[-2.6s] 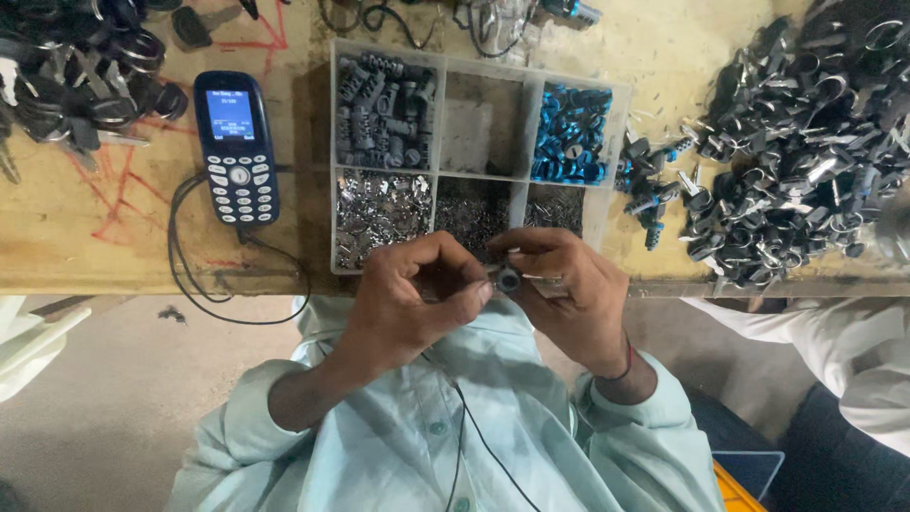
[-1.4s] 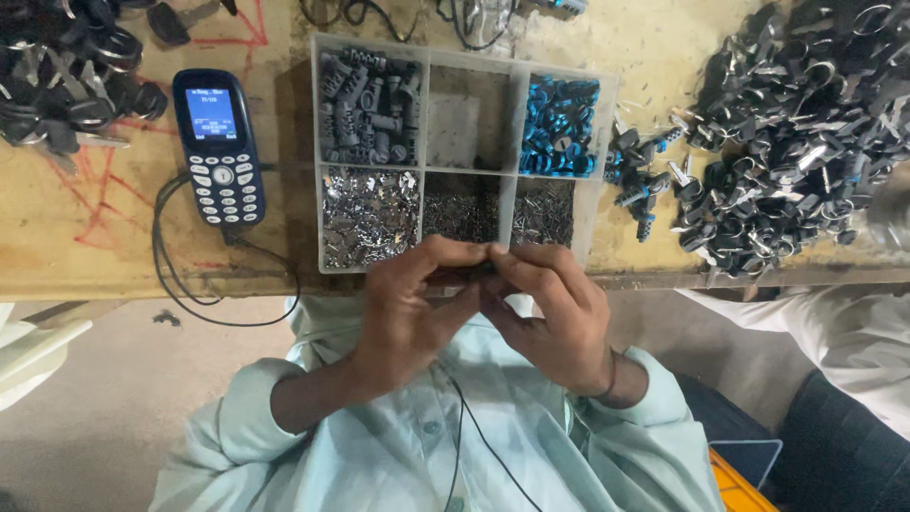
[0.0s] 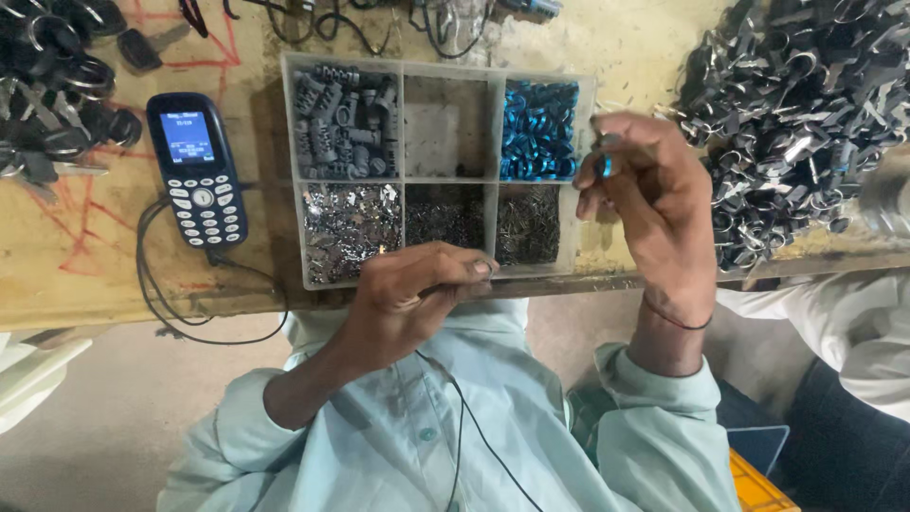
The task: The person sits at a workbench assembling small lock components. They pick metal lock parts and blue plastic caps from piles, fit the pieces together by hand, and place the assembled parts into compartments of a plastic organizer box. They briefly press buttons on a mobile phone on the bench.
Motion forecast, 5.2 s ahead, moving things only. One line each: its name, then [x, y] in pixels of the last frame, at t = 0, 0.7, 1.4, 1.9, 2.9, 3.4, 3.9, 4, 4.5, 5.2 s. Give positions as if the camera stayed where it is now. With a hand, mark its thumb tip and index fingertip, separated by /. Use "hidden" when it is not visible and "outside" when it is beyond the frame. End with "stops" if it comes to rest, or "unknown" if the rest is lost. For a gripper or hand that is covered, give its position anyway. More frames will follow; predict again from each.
grey lock cylinder: [481, 273] [493, 275] [495, 306] [480, 287] [489, 296] [508, 352] hidden hidden hidden hidden
blue lock cap: [606, 168] [505, 276] [508, 309] [494, 288] [519, 330] [531, 350] hidden hidden hidden hidden
bunch of assembled locks with keys: [624, 172] [624, 172] [624, 172] [605, 181] [563, 254] [533, 306] hidden hidden hidden hidden
left hand: [477, 282]/[478, 275] [476, 297]/[480, 288] [497, 328]/[506, 296] [471, 291]/[490, 267] [467, 306]/[480, 277] [486, 362]/[491, 303] [427, 225]/[438, 199] [412, 238]/[416, 214] [378, 241]/[364, 236] [413, 247]/[414, 230]
right hand: [604, 171]/[603, 134] [522, 286]/[509, 267] [547, 273]/[535, 240] [592, 145]/[610, 133] [517, 284]/[507, 250] [599, 369]/[518, 303] outside outside [465, 239]/[469, 228] [454, 234]/[458, 218]

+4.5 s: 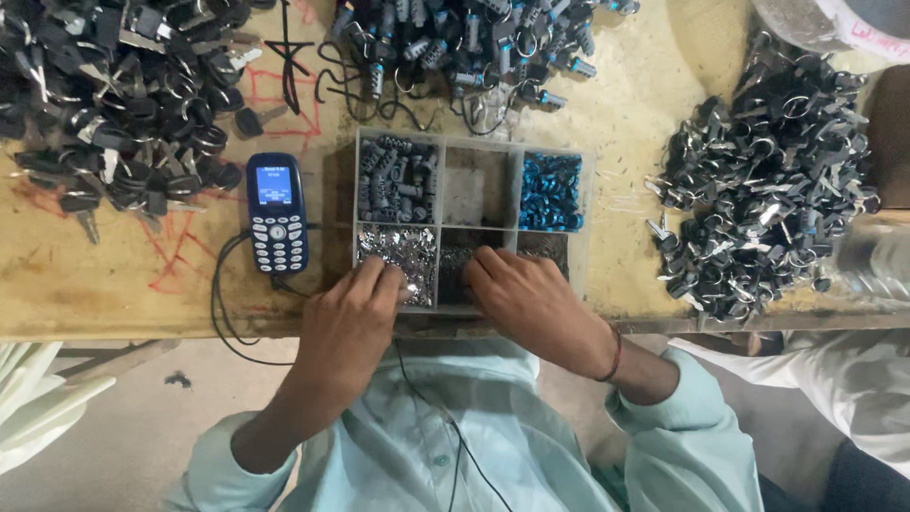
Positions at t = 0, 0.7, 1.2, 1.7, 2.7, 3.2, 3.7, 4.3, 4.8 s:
left hand: [405, 290]/[394, 286] [438, 295]/[439, 280] [474, 303]/[475, 286] [476, 312]/[477, 297] [473, 348]/[473, 340] [473, 324]/[472, 313] [487, 313]/[481, 304] [492, 312]/[498, 305] [494, 328]/[493, 315]
right hand: [481, 292]/[485, 282] [473, 286]/[477, 272] [494, 292]/[495, 281] [493, 294]/[497, 290] [498, 339]/[497, 311] [554, 277]/[545, 269] [541, 278]/[544, 265] [502, 326]/[510, 315] [509, 333]/[511, 323]

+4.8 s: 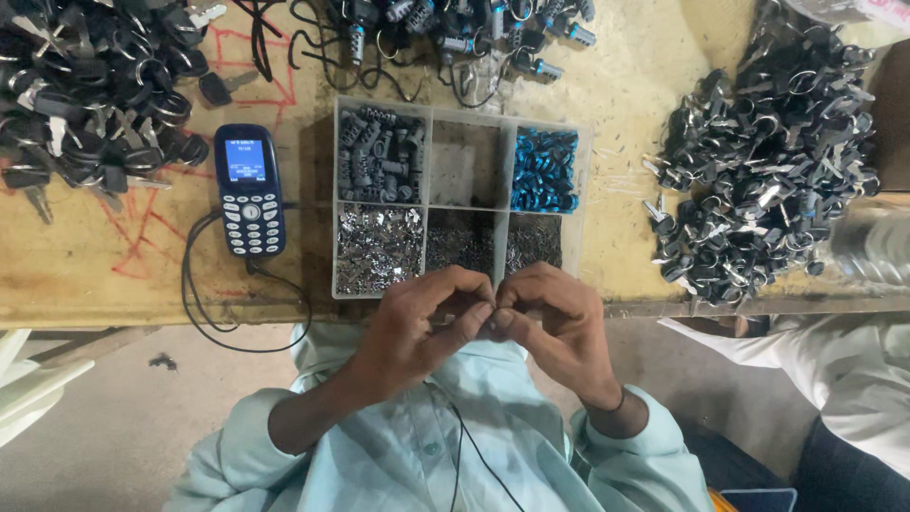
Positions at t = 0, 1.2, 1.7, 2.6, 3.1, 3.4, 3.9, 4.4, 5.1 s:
grey lock cylinder: hidden hidden [489, 276] [479, 294] [474, 305] [484, 299] [477, 296] [464, 273] [477, 281]
left hand: [485, 311]/[483, 298] [462, 285]/[467, 279] [460, 287]/[465, 283] [473, 298]/[463, 296] [459, 306]/[457, 295] [466, 300]/[459, 298] [475, 307]/[477, 283] [459, 282]/[462, 271] [469, 297]/[482, 280]
right hand: [500, 316]/[502, 306] [486, 214]/[485, 198] [498, 295]/[488, 263] [505, 303]/[488, 277] [494, 316]/[492, 289] [494, 306]/[496, 283] [502, 311]/[499, 275] [578, 173]/[581, 165] [538, 290]/[543, 261]

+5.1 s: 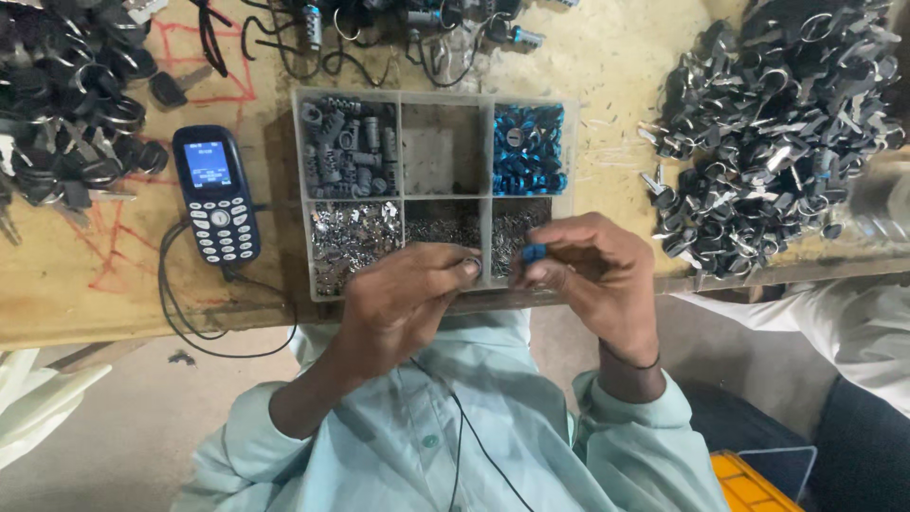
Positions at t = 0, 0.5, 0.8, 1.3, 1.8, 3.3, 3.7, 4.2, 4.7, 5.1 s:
grey lock cylinder: [469, 266] [477, 279] [472, 274] [454, 281] [456, 275] [614, 160] stops
blue lock cap: [533, 253] [486, 276] [505, 276] [462, 286] [471, 276] [620, 173] stops
pair of black-headed keys: hidden hidden hidden hidden [696, 200] [620, 198] stops
left hand: [460, 284]/[472, 266] [463, 315]/[477, 293] [461, 314]/[473, 289] [457, 293]/[454, 256] [465, 282]/[473, 258] [375, 258]/[366, 258] [381, 267]/[364, 260] [390, 275]/[394, 256] [430, 256]/[428, 244] [450, 262]/[457, 249]
right hand: [534, 271]/[537, 240] [509, 291]/[498, 266] [523, 273]/[519, 263] [474, 291]/[462, 244] [693, 193]/[700, 186] [445, 254]/[436, 239] [439, 262]/[440, 244] [441, 258]/[444, 243] [466, 247]/[472, 240] [475, 253]/[468, 250]

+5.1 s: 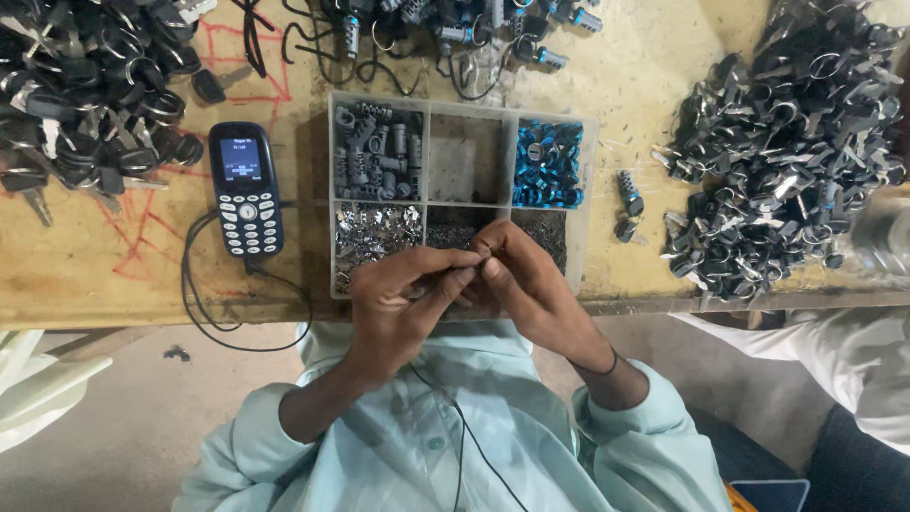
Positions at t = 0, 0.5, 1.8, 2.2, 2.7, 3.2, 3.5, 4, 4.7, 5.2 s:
left hand: [465, 271]/[472, 259] [466, 277]/[473, 269] [446, 272]/[449, 261] [422, 274]/[424, 260] [441, 282]/[445, 268] [442, 283]/[448, 268] [446, 295]/[460, 285] [461, 281]/[473, 266] [452, 292]/[460, 276] [454, 287]/[457, 273]
right hand: [489, 264]/[481, 261] [490, 270]/[484, 275] [467, 269]/[466, 255] [461, 279]/[458, 259] [468, 288]/[468, 280] [467, 284]/[457, 283] [473, 295]/[470, 292] [488, 279]/[474, 284] [481, 278]/[475, 273] [481, 290]/[491, 265]

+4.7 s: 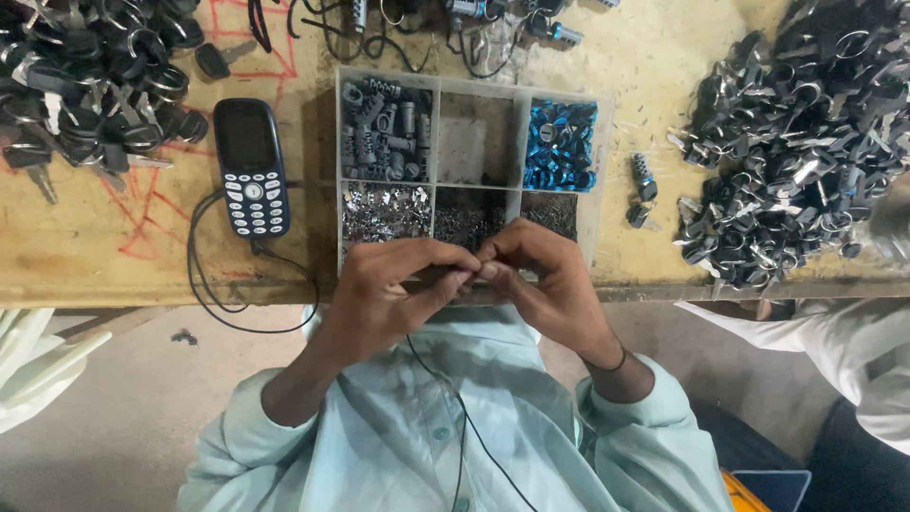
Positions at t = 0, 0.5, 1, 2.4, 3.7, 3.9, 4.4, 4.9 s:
left hand: [460, 278]/[468, 262] [462, 273]/[465, 258] [468, 286]/[480, 274] [471, 273]/[478, 268] [480, 277]/[489, 268] [477, 278]/[485, 268] [471, 314]/[477, 302] [464, 298]/[471, 296]
right hand: [489, 264]/[483, 259] [489, 277]/[499, 251] [495, 276]/[501, 238] [543, 250]/[551, 239] [501, 279]/[514, 269] [496, 279]/[511, 271] [489, 314]/[493, 289] [393, 178]/[402, 151]

